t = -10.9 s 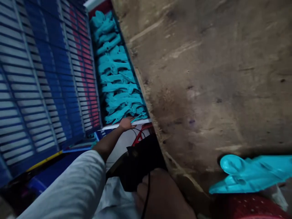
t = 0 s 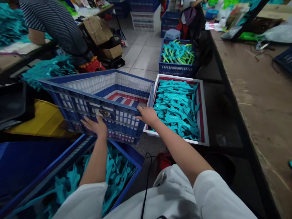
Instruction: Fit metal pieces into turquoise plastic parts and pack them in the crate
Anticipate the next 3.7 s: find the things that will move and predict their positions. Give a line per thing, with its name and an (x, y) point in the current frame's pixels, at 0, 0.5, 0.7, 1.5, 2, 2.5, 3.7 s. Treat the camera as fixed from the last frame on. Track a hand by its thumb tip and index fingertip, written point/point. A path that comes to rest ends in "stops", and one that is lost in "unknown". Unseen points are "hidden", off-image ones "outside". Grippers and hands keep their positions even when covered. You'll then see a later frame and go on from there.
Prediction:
empty blue crate with striped liner: (107, 103) (110, 98) (112, 96) (116, 101) (123, 102) stops
left hand: (101, 116)/(88, 115) (116, 117)/(108, 119) (118, 115)/(113, 118) (126, 126)/(117, 127) (146, 127)/(143, 123) (149, 124)/(146, 121) (149, 133)/(145, 127)
right hand: (136, 118)/(138, 110) (140, 107)/(139, 104) (138, 104)/(137, 101) (136, 135)/(132, 131) (186, 144)/(183, 139) (181, 139)/(178, 137) (200, 137)/(202, 132)

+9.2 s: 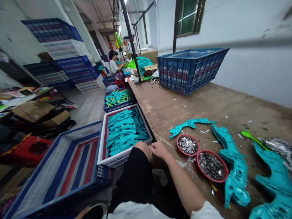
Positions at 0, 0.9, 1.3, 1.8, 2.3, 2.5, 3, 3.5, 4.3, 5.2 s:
right hand: (149, 146)/(156, 150) (151, 143)/(161, 147) (152, 140)/(160, 145) (147, 146)/(156, 150) (138, 144)/(141, 145) (140, 139)/(141, 137) (147, 136)/(150, 135) (149, 134)/(151, 131) (147, 127)/(149, 125) (146, 124)/(147, 123)

